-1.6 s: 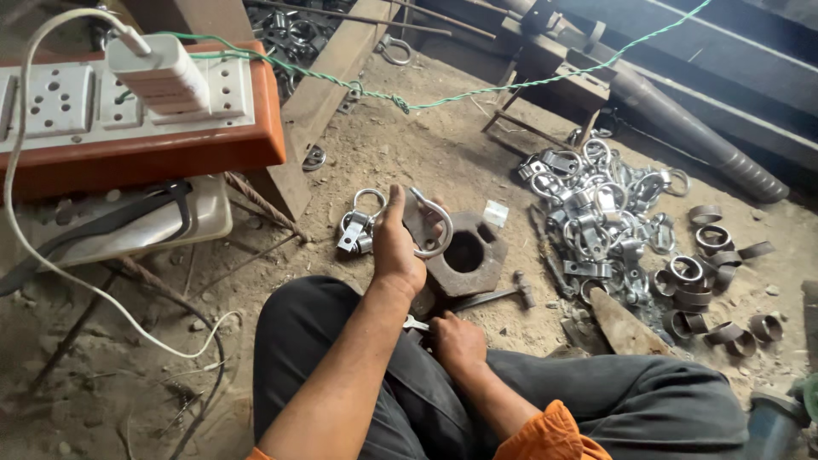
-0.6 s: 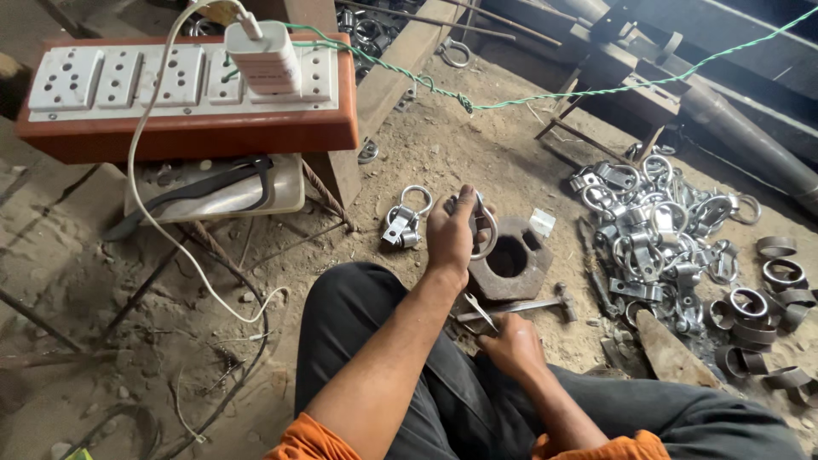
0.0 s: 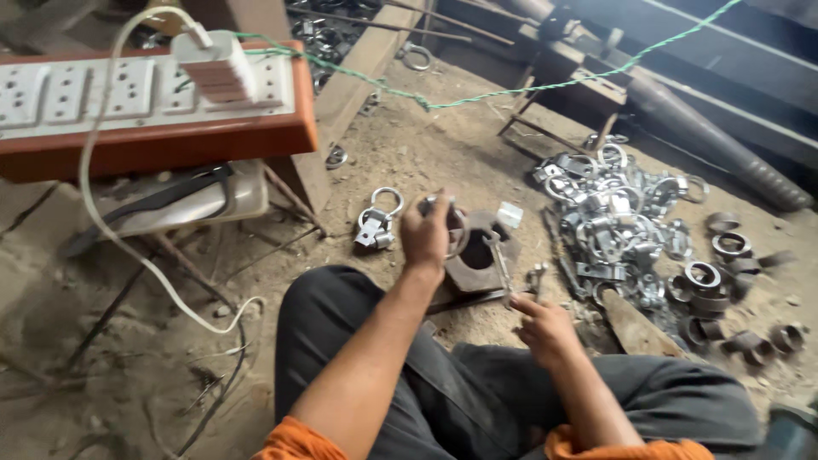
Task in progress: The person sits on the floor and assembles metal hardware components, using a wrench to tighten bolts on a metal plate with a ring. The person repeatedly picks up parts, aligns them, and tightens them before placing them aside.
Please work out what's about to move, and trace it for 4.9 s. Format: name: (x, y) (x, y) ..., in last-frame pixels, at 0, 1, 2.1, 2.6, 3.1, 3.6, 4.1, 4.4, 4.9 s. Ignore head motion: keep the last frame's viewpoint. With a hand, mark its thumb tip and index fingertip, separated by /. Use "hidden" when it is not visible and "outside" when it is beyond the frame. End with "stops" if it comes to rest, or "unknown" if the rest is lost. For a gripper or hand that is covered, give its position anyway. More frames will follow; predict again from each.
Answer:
metal plate with ring and clamp: (452, 227) (463, 242) (466, 236) (467, 236) (471, 238) (469, 240) (473, 250) stops
small shiny open-end wrench: (537, 284) (469, 331) (449, 356) stops
left hand: (444, 192)/(449, 200) (471, 214)/(466, 224) (485, 226)/(476, 226) (488, 229)/(474, 228) (492, 231)/(477, 228) (483, 224)/(477, 229) stops
right hand: (516, 299)/(516, 301) (477, 349)/(476, 325) (459, 373)/(453, 348) (457, 372)/(451, 348) (455, 371)/(449, 349) (459, 371)/(455, 349) stops

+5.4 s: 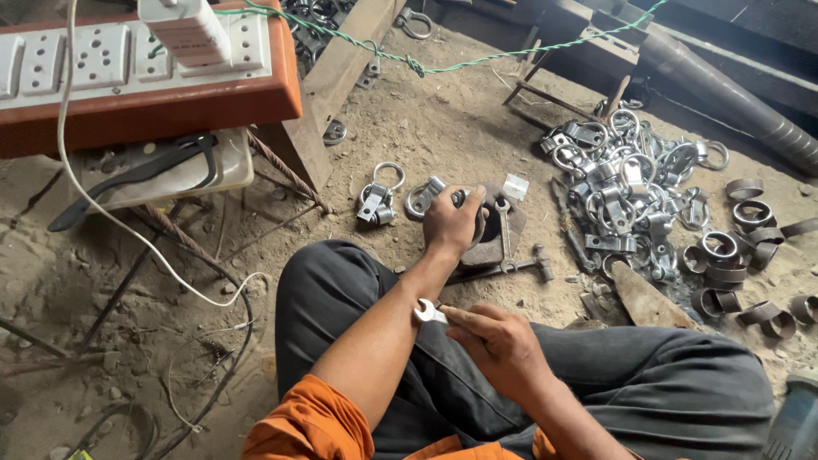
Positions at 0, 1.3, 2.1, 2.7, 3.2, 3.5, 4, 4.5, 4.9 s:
metal plate with ring and clamp: (474, 217) (474, 218) (470, 223) (473, 219) (481, 245) (480, 246) (487, 252) (504, 266) (498, 286)
small shiny open-end wrench: (438, 316) (436, 321) (532, 243) (534, 251) (529, 276) (524, 279) (499, 291) (506, 296) (586, 270)
long dark combination wrench: (505, 234) (505, 234) (505, 234) (512, 234) (512, 248) (509, 254) (510, 269) (535, 280) (622, 280)
left hand: (480, 189)/(477, 198) (481, 188)/(478, 199) (468, 188)/(473, 199) (429, 172)/(485, 189) (453, 187)/(493, 196) (463, 196)/(489, 197) (497, 220)/(496, 206) (502, 226)/(516, 218) (487, 227)/(520, 247)
right hand: (450, 334)/(443, 310) (449, 339)/(443, 315) (510, 256)/(520, 259) (511, 259)/(512, 265) (511, 290)/(516, 289) (498, 290)/(500, 293) (482, 301)/(480, 301) (484, 308)/(482, 304) (548, 283)/(553, 280)

